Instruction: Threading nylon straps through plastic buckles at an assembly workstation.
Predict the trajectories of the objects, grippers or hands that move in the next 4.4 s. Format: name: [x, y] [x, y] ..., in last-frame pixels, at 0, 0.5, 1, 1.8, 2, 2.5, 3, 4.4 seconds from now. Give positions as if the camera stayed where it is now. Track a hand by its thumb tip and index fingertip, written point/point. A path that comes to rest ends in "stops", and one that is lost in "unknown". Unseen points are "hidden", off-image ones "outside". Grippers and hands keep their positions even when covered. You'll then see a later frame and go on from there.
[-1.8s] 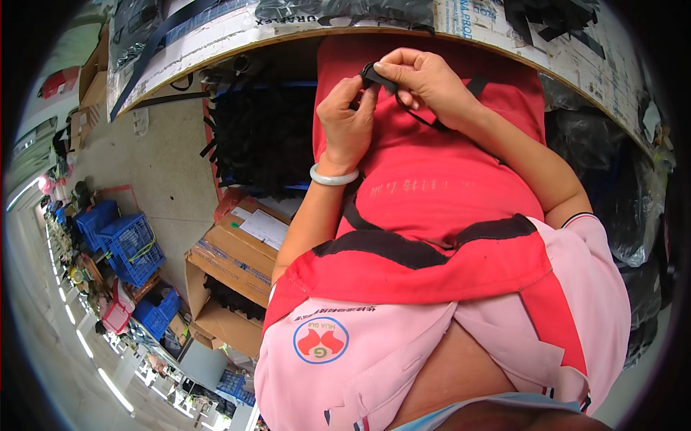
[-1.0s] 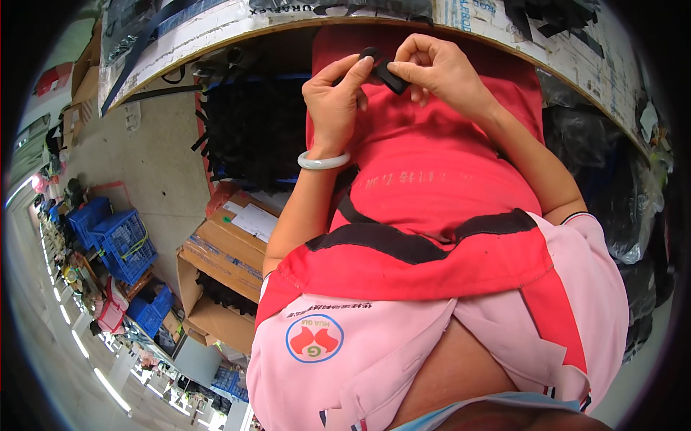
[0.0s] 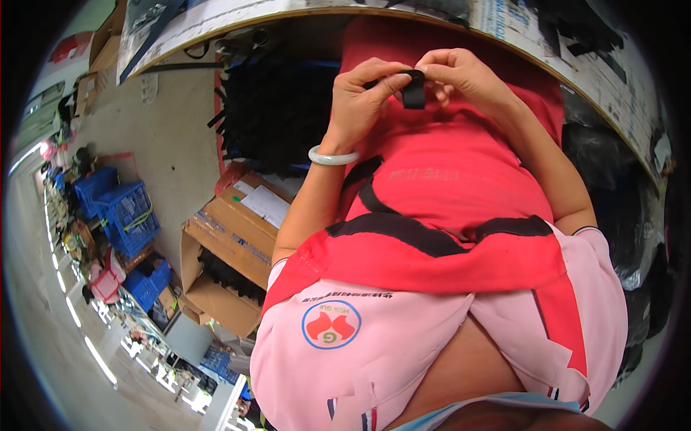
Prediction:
black nylon strap: hidden hidden hidden [435, 120] [452, 105] [450, 95] [434, 70] [363, 74]
black plastic buckle: hidden [283, 112] [401, 83] [410, 62] [421, 63] [427, 73] [420, 56] hidden
left hand: [403, 83]/[405, 75] [284, 103]/[280, 86] [401, 84]/[404, 80] [403, 66]/[409, 72] [414, 74]/[418, 72] [425, 88]/[425, 76] [414, 58]/[425, 60] [245, 102]/[245, 92]
right hand: [420, 67]/[417, 78] [408, 74]/[407, 80] [444, 46]/[443, 47] [431, 95]/[425, 92] [439, 70]/[438, 83] [438, 57]/[434, 58] [453, 65]/[449, 58] [528, 17]/outside

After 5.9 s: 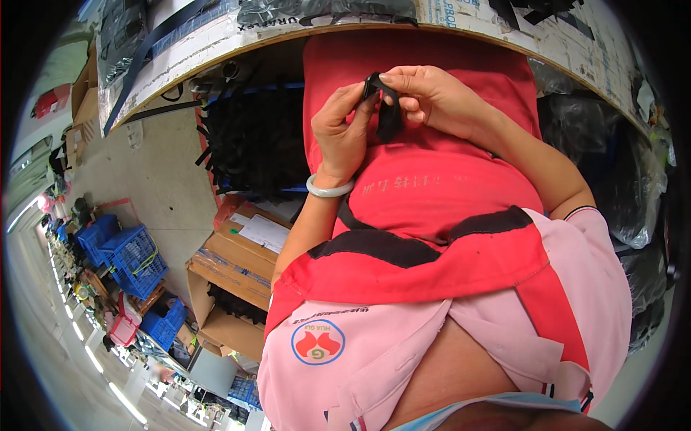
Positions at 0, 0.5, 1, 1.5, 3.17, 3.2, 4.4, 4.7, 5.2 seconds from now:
black nylon strap: [389, 113] [379, 92] [379, 86] [381, 90] hidden hidden hidden hidden hidden
handful of black plastic buckles: hidden hidden hidden hidden outside outside [384, 33] [398, 74] [392, 74]
black plastic buckle: hidden hidden hidden hidden hidden hidden hidden [429, 45] [411, 40]
left hand: [374, 99]/[372, 82] [359, 93]/[367, 78] [359, 82]/[363, 73] [372, 92]/[371, 80] outside outside [377, 1]/outside [414, 45]/[421, 51] [394, 44]/[408, 54]
right hand: [389, 77]/[386, 89] [387, 80]/[376, 74] [388, 79]/[382, 75] [386, 72]/[387, 77] [389, 86]/[389, 92] [389, 85]/[389, 92] [414, 21]/[414, 24] [441, 40]/[445, 46] outside

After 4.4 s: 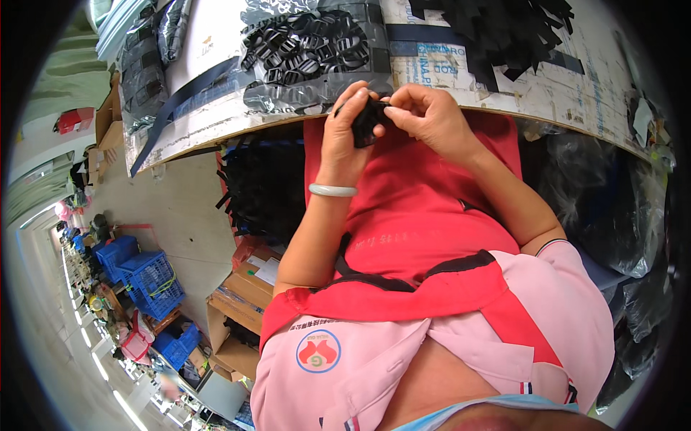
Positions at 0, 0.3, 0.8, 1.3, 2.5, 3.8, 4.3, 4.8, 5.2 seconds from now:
handful of black plastic buckles: [366, 122] [380, 159] [375, 159] [353, 148] [353, 140] [340, 138] [337, 141] [347, 153] [348, 159]
black nylon strap: hidden hidden hidden hidden [420, 178] [421, 180] [421, 184] [368, 122] [372, 138]
black plastic buckle: hidden [406, 131] [391, 124] [366, 111] [358, 94] [355, 104] [363, 117] [354, 112] [362, 124]
black nylon strap: hidden hidden hidden hidden [433, 168] [431, 190] [441, 189] [435, 174] [425, 173]
left hand: [358, 91]/[364, 85] [392, 131]/[401, 132] [376, 131]/[390, 137] [353, 114]/[365, 123] [354, 105]/[364, 101] [360, 116]/[357, 106] [363, 131]/[360, 117] [351, 120]/[354, 113] [353, 132]/[353, 120]
right hand: [389, 112]/[392, 111] [413, 129]/[419, 131] [439, 11]/outside [440, 18]/[434, 3] [377, 129]/[371, 103] [378, 106]/[374, 125] [372, 102]/[375, 122] [379, 118]/[380, 117] [375, 120]/[387, 135]

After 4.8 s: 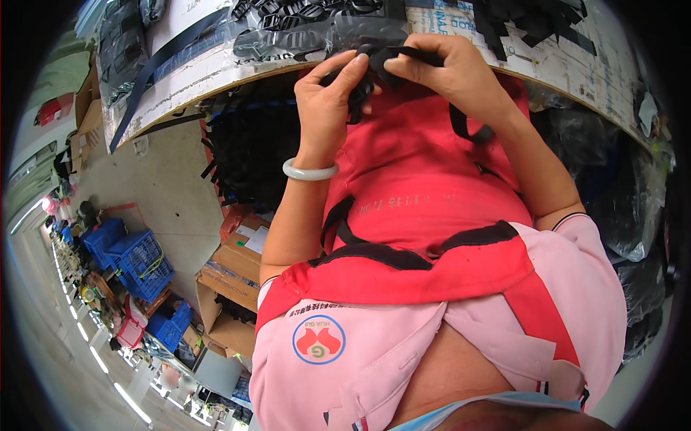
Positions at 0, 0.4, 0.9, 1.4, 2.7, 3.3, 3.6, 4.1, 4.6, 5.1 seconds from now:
handful of black plastic buckles: [356, 100] [357, 107] [234, 183] [330, 143] [356, 134] [345, 117] [346, 116] [352, 128] [354, 132] [239, 199]
black nylon strap: [384, 65] [387, 85] [256, 153] hidden hidden hidden hidden hidden hidden hidden
black plastic buckle: [367, 55] [376, 69] [254, 168] hidden hidden hidden hidden hidden hidden hidden
black nylon strap: [462, 127] [446, 126] [426, 124] [366, 114] [405, 129] [406, 134] [412, 130] [382, 100] [376, 107] [320, 135]
black plastic buckle: hidden hidden hidden hidden [351, 87] [352, 85] [364, 92] [359, 86] [364, 91] [255, 160]
left hand: [364, 62]/[366, 57] [365, 76]/[365, 64] [242, 169]/[237, 154] [348, 138]/[342, 107] [354, 101]/[360, 91] [355, 95]/[351, 83] [365, 104]/[363, 89] [354, 90]/[360, 84] [353, 97]/[355, 88] [232, 174]/[229, 163]
right hand: [400, 59]/[400, 60] [392, 65]/[403, 83] [359, 92]/[362, 95] [351, 129]/[342, 116] [373, 98]/[378, 114] [374, 78]/[367, 88] [373, 75]/[364, 87] [378, 84]/[379, 84] [376, 81]/[376, 89] [369, 94]/[372, 99]

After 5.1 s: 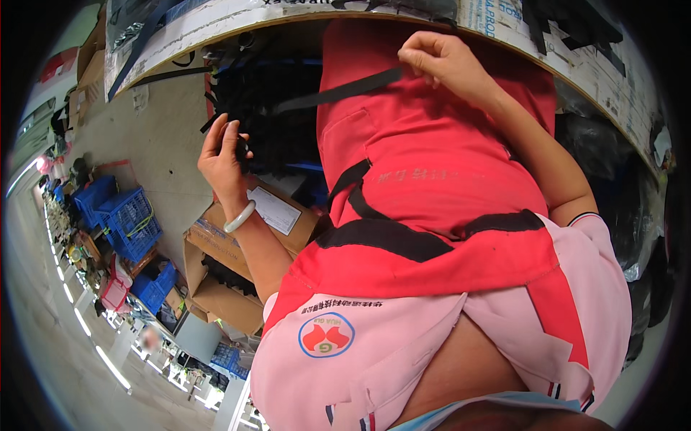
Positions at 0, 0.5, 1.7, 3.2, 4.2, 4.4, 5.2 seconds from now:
handful of black plastic buckles: [242, 151] [360, 109] [386, 105] [374, 73] [385, 95] [383, 91] [219, 151]
black nylon strap: hidden hidden hidden [444, 79] [407, 62] [414, 75] [314, 91]
black plastic buckle: hidden [377, 79] [403, 73] [391, 36] [399, 50] [397, 52] [251, 97]
left hand: [238, 122]/[236, 111] [356, 74]/[369, 65] [386, 63]/[399, 77] [394, 49]/[389, 38] [392, 54]/[398, 46] [395, 52]/[396, 46] [210, 121]/[210, 113]
right hand: [404, 54]/[405, 61] [390, 86]/[390, 88] outside [430, 40]/[421, 53] [424, 66]/[424, 61] [421, 72]/[434, 82] [403, 62]/[406, 68]

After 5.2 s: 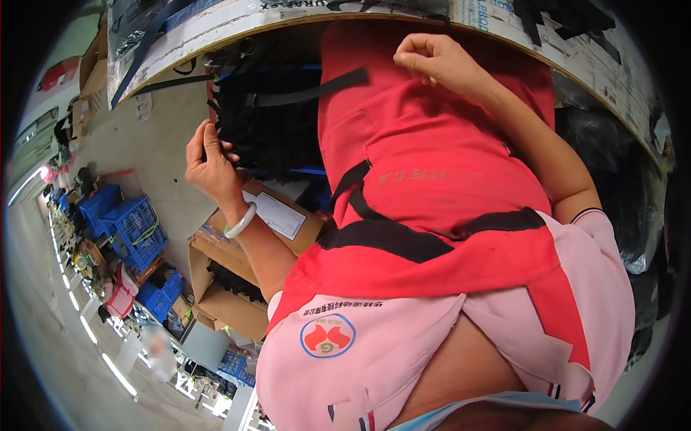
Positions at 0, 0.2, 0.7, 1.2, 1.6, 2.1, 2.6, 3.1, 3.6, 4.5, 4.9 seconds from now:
handful of black plastic buckles: [221, 154] [325, 119] [368, 109] [377, 89] [373, 90] [371, 70] [383, 81] [384, 85] [390, 84] [325, 88] [353, 86]
black nylon strap: hidden hidden hidden hidden outside [442, 95] [438, 82] [410, 53] [413, 69] hidden hidden
black plastic buckle: hidden hidden [383, 57] [380, 55] [385, 59] [400, 48] [408, 59] [394, 50] [408, 52] hidden hidden
left hand: [212, 125]/[212, 118] [326, 87]/[330, 79] [377, 72]/[384, 64] [369, 60]/[383, 64] [379, 64]/[388, 72] [396, 61]/[400, 57] [402, 67]/[399, 57] [391, 53]/[398, 51] [398, 61]/[401, 52] [311, 67]/[316, 55] [351, 69]/[357, 57]
right hand: [399, 59]/[402, 66] [368, 93]/[363, 94] [401, 51]/[403, 58] outside outside [422, 65]/[430, 82] [418, 45]/[410, 49] [429, 60]/[433, 62] [419, 52]/[424, 66] [490, 6]/outside outside

